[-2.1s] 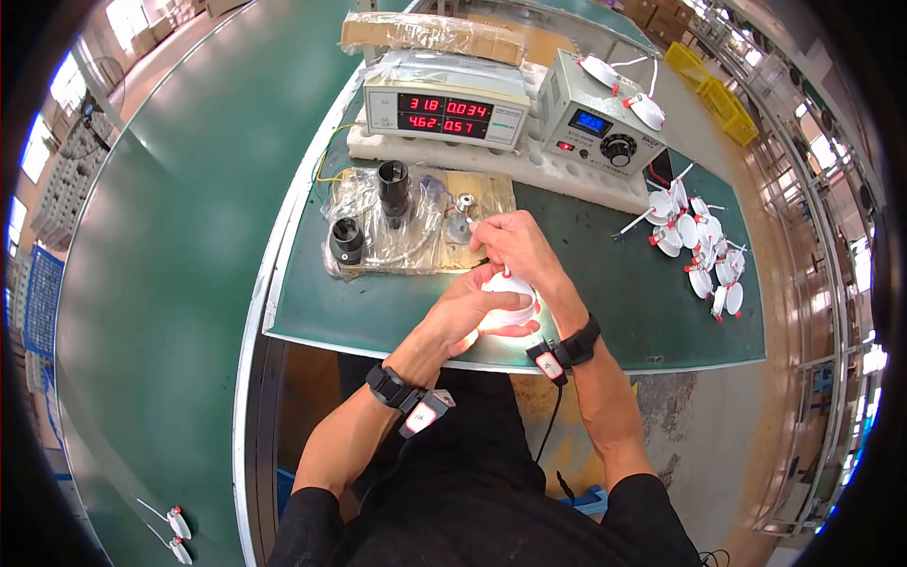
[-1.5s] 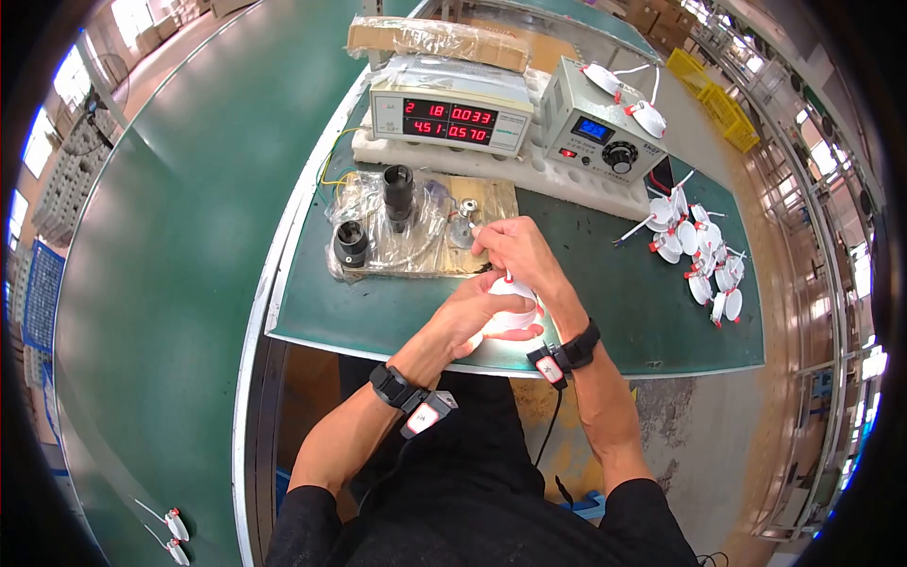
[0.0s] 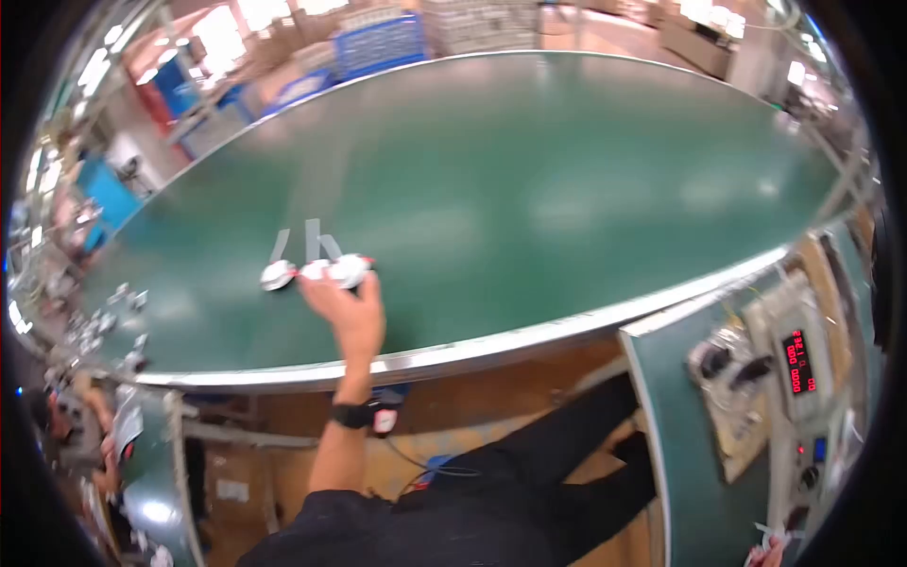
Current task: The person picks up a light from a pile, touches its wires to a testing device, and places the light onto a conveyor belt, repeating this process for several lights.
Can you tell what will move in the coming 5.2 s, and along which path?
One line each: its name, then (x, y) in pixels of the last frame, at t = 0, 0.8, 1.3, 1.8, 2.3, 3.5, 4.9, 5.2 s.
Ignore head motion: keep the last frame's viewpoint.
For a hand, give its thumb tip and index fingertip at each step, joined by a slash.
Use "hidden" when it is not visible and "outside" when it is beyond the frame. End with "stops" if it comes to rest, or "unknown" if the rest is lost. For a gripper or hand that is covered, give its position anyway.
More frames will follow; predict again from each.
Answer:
white round downlight with red clips: (349, 269) hidden hidden hidden (331, 284) stops
white round downlight with red clips: hidden hidden hidden hidden outside (718, 562) (743, 479) (745, 479)
left hand: (366, 278)/(323, 265) outside/(650, 563) outside outside outside (733, 494)/(725, 505) (729, 496)/(731, 488) (735, 493)/(735, 487)

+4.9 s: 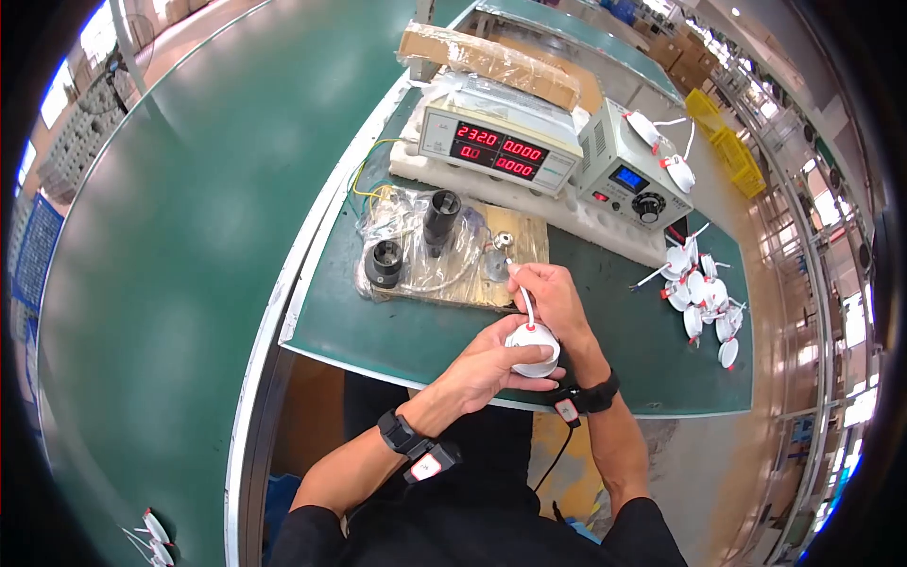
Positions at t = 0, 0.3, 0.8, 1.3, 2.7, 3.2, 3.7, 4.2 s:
white round downlight with red clips: (533, 350) (530, 348) (533, 346) (533, 349) (533, 350) (468, 360) (140, 429) (144, 464)
white round downlight with red clips: (677, 261) (677, 261) (677, 261) (677, 261) (677, 261) (677, 261) (675, 262) (633, 337)
left hand: (549, 351)/(548, 331) (553, 343)/(551, 326) (551, 347)/(552, 329) (556, 347)/(552, 329) (552, 338)/(551, 328) (491, 380)/(477, 336) (153, 428)/(122, 442) (450, 402)/(447, 360)
right hand: (514, 268)/(513, 292) (512, 266)/(512, 291) (514, 268)/(512, 294) (514, 271)/(512, 295) (514, 268)/(512, 294) (575, 290)/(559, 299) (663, 295)/(660, 274) (655, 322)/(656, 311)

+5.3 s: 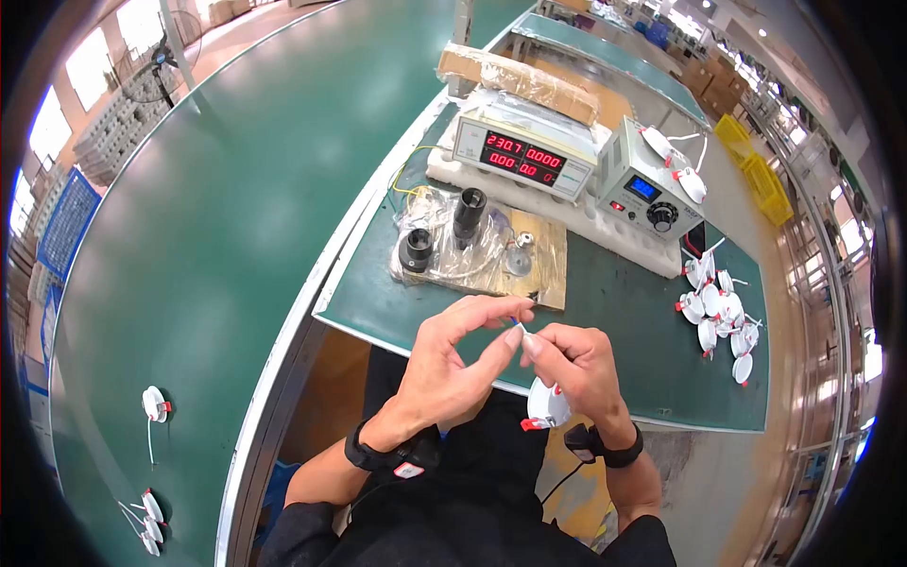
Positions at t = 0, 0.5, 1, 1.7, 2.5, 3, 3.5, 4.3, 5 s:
white round downlight with red clips: (548, 403) (550, 366) (542, 331) (546, 329) (549, 333) stops
left hand: (508, 332)/(529, 308) (555, 361)/(561, 350) (557, 333)/(559, 314) (561, 333)/(565, 315) (570, 330)/(571, 320) (566, 336)/(569, 320) (569, 335)/(572, 324) (566, 336)/(571, 323) (560, 314)/(571, 325)
right hand: (530, 342)/(527, 367) (546, 284)/(537, 308) (529, 263)/(529, 284) stops

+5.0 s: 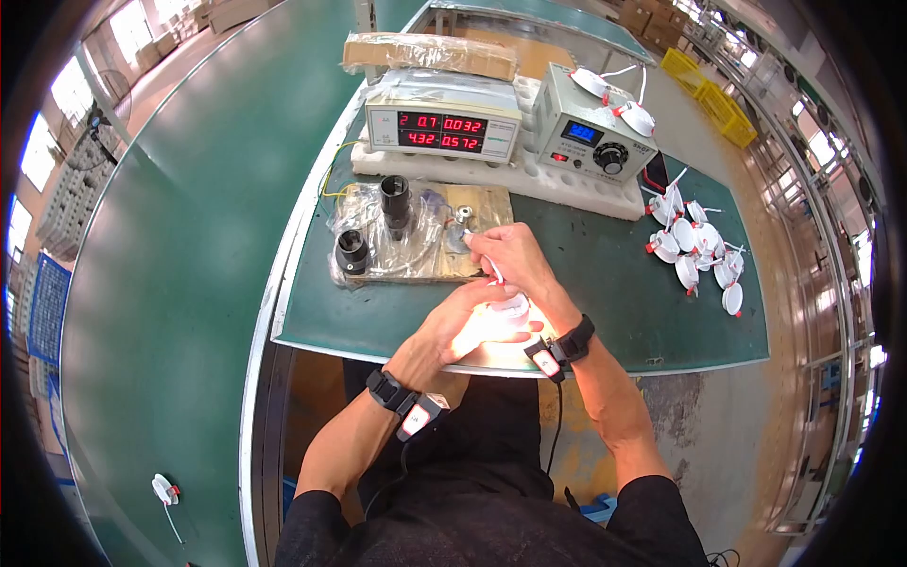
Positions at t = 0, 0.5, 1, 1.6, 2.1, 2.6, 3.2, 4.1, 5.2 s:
white round downlight with red clips: (505, 310) (503, 311) (508, 316) (507, 323) (218, 404) (157, 498) (171, 484) (178, 480) hidden
left hand: (509, 287)/(527, 295) (515, 299)/(528, 295) (504, 287)/(524, 301) (497, 294)/(514, 290) (216, 397)/(215, 373) (196, 491)/(178, 492) (189, 493)/(156, 466) (199, 490)/(168, 460) (258, 493)/(245, 462)
right hand: (472, 239)/(479, 263) (472, 240)/(481, 264) (472, 239)/(481, 264) (472, 244)/(479, 271) (489, 267)/(483, 276) (569, 277)/(562, 282) (344, 410)/(354, 411) (326, 426)/(339, 428) (628, 274)/(621, 280)

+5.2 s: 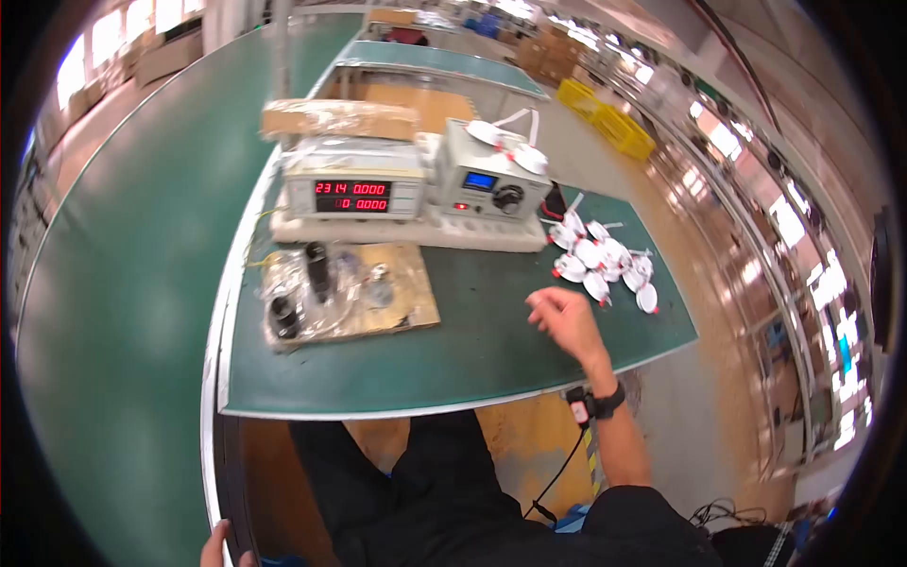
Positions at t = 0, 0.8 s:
white round downlight with red clips: (570, 266) (572, 293)
left hand: (245, 556)/(224, 528) (460, 467)/(462, 427)
right hand: (536, 299)/(531, 305) (576, 292)/(579, 268)

